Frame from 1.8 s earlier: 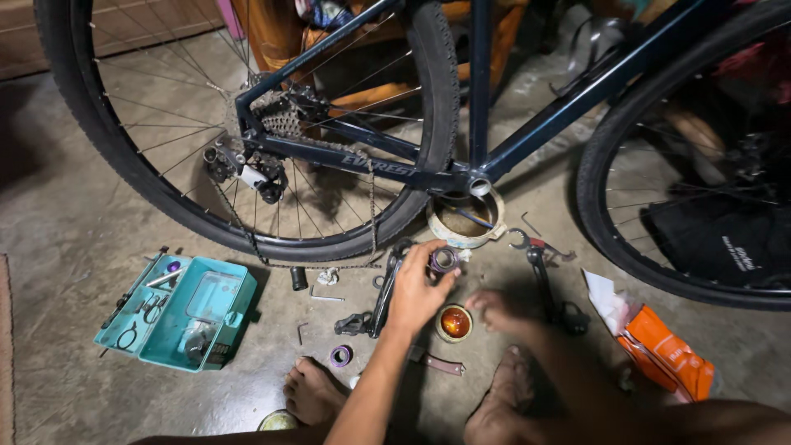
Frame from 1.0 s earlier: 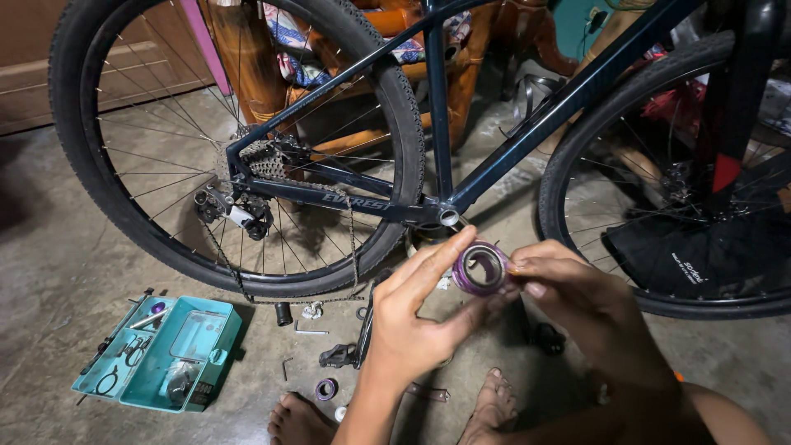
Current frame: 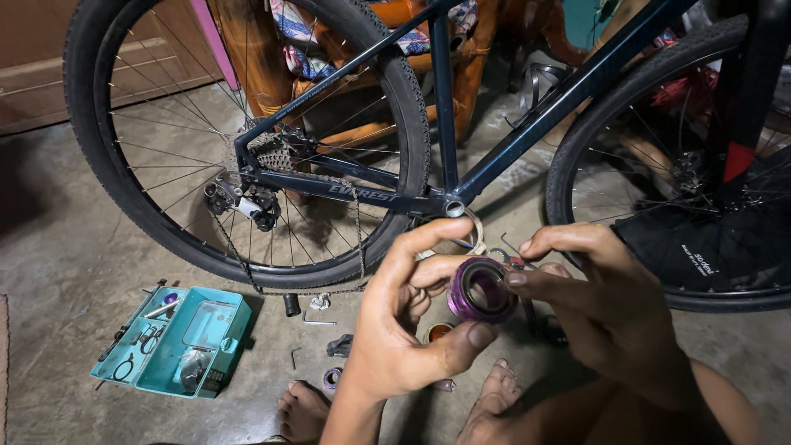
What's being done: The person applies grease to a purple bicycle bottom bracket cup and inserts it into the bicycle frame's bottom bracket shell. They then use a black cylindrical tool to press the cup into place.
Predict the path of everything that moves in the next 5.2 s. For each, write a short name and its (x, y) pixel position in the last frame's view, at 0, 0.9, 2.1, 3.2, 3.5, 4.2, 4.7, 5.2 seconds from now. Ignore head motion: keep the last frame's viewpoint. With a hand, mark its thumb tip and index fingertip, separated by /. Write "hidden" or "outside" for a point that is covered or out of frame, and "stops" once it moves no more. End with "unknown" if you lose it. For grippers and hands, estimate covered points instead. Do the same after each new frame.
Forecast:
purple bottom bracket cup: (482, 290) (489, 280) (503, 290) (489, 283) (477, 277) (394, 242) (257, 225) (215, 240)
left hand: (482, 338)/(462, 235) (510, 322)/(466, 263) (522, 325)/(482, 286) (505, 321)/(465, 270) (485, 309)/(446, 262) (413, 278)/(365, 227) (262, 255)/(233, 216) (212, 255)/(199, 233)
right hand: (546, 285)/(514, 277) (556, 293)/(534, 278) (558, 298)/(528, 281) (557, 273)/(513, 257) (535, 282)/(491, 258) (503, 272)/(477, 256) (374, 290)/(368, 279) (372, 300)/(373, 298)

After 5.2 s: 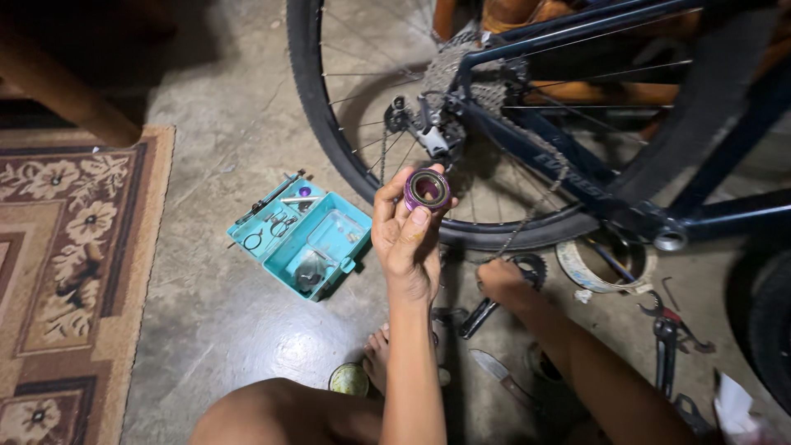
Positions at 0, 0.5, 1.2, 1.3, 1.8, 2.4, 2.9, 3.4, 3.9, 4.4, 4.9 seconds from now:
purple bottom bracket cup: (428, 190) (407, 191) (442, 190) (453, 188) (612, 252) (770, 369) (774, 374) (771, 368) (777, 387) (768, 391) (757, 379)
black ring-shaped bearing cover: hidden hidden (480, 275) (493, 265) (695, 292) outside outside outside outside outside outside
left hand: (424, 211)/(408, 171) (403, 209)/(388, 175) (432, 207)/(427, 166) (444, 205)/(441, 165) (591, 253)/(606, 220) (754, 375)/(773, 333) (785, 419)/(785, 340) (779, 405)/(774, 329) outside outside outside
right hand: (486, 284)/(486, 282) (481, 280)/(480, 280) (484, 275)/(475, 269) (506, 264)/(495, 257) (715, 286)/(692, 265) outside outside outside outside/(781, 387) outside/(785, 395) (781, 415)/(773, 382)

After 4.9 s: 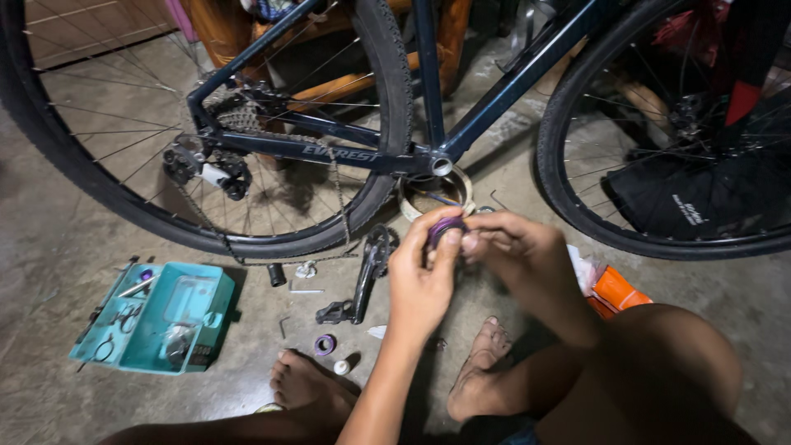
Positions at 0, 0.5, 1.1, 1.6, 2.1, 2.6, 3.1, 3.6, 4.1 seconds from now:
purple bottom bracket cup: (446, 230) (441, 234) (397, 219) (408, 220) (417, 222) (417, 225) (403, 267) (408, 287) (412, 255)
black ring-shaped bearing cover: (450, 235) (447, 234) (398, 219) (411, 222) (422, 224) (420, 226) hidden hidden hidden
left hand: (458, 233)/(457, 212) (435, 245)/(435, 212) (386, 227)/(392, 204) (399, 229)/(404, 206) (411, 232)/(416, 208) (410, 233)/(416, 211) (394, 270)/(400, 259) (398, 290)/(407, 280) (403, 256)/(408, 249)
right hand: (472, 244)/(467, 226) (471, 242)/(458, 225) (459, 309)/(440, 297) (454, 318)/(449, 315) (452, 314)/(439, 311) (454, 314)/(446, 312) (439, 317)/(434, 280) (453, 223)/(454, 198) (455, 196)/(446, 174)

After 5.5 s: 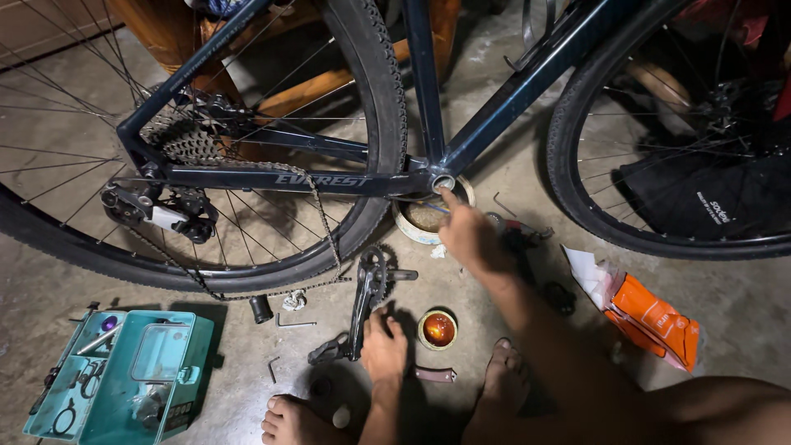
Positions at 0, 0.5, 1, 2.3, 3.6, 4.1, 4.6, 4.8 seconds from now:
small jar of orange grease: (438, 329) (438, 329) (438, 329) (438, 329) (430, 238) (435, 242) stops
left hand: (390, 319)/(382, 310) (397, 310)/(389, 298) (408, 257)/(400, 248) (387, 131)/(391, 132) (396, 218)/(430, 218) (404, 217)/(427, 218) stops
right hand: (450, 221)/(442, 188) (442, 198)/(443, 182) (471, 218)/(451, 189) (427, 267)/(424, 256) (440, 269)/(429, 224) (444, 276)/(438, 234) (448, 277)/(447, 257) (465, 273)/(452, 258)

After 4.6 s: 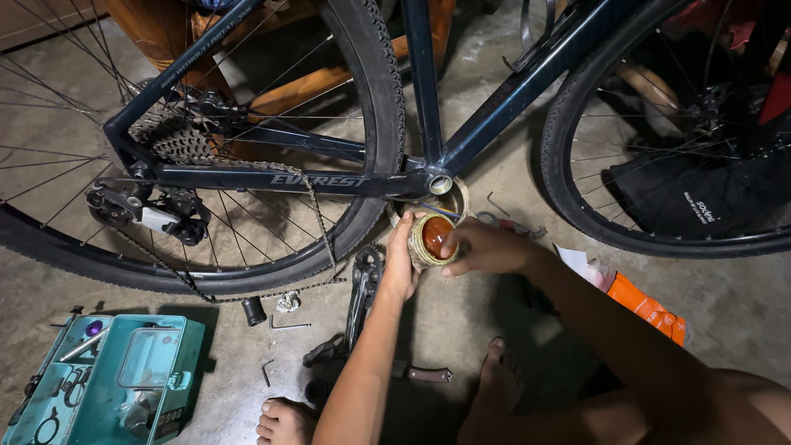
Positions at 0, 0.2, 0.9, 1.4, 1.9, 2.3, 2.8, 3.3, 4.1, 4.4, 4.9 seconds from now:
small jar of orange grease: (434, 240) (435, 239) (424, 239) (423, 239) (418, 237) (398, 236) (394, 238) (394, 240) (393, 241) (393, 244) (417, 250)
left hand: (404, 214)/(427, 213) (406, 215)/(426, 214) (393, 219)/(412, 216) (394, 219)/(412, 215) (388, 216)/(408, 216) (364, 219)/(390, 213) (362, 223)/(386, 219) (363, 222)/(386, 219) (362, 228)/(388, 223) (363, 220)/(389, 219) (392, 225)/(409, 224)
right hand: (446, 277)/(444, 256) (463, 273)/(450, 258) (469, 229)/(452, 193) (454, 225)/(440, 189) (458, 224)/(448, 188) (443, 203)/(438, 184) (437, 203)/(445, 185) (477, 196)/(450, 176) (448, 183)/(450, 195) (452, 206)/(441, 193) (447, 261)/(415, 249)

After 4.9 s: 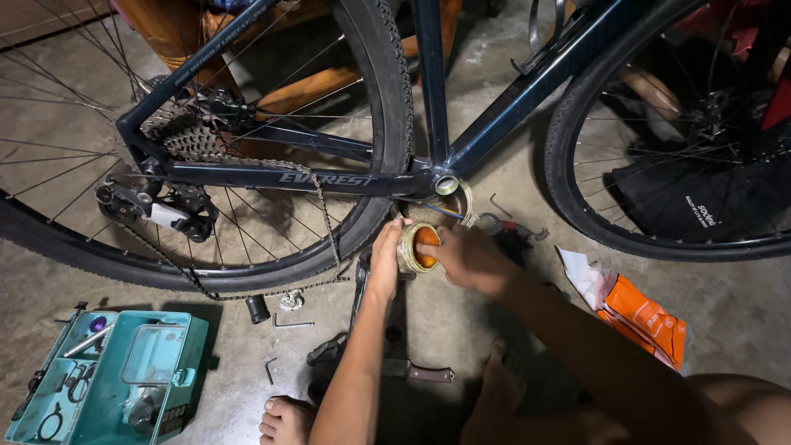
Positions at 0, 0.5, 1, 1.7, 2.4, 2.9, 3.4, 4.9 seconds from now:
small jar of orange grease: (419, 248) (412, 244) (406, 245) (401, 244) (401, 247) (398, 248) (393, 253) (396, 243)
left hand: (395, 223)/(411, 223) (387, 221)/(404, 221) (377, 224)/(396, 222) (371, 224)/(391, 224) (370, 225)/(391, 223) (370, 226)/(391, 225) (364, 227)/(384, 225) (365, 225)/(392, 224)
right hand: (449, 260)/(418, 248) (442, 255)/(422, 243) (453, 209)/(445, 178) (449, 214)/(444, 184) (423, 202)/(435, 179) (457, 196)/(453, 191) (444, 178)/(456, 185) (439, 247)/(427, 217)

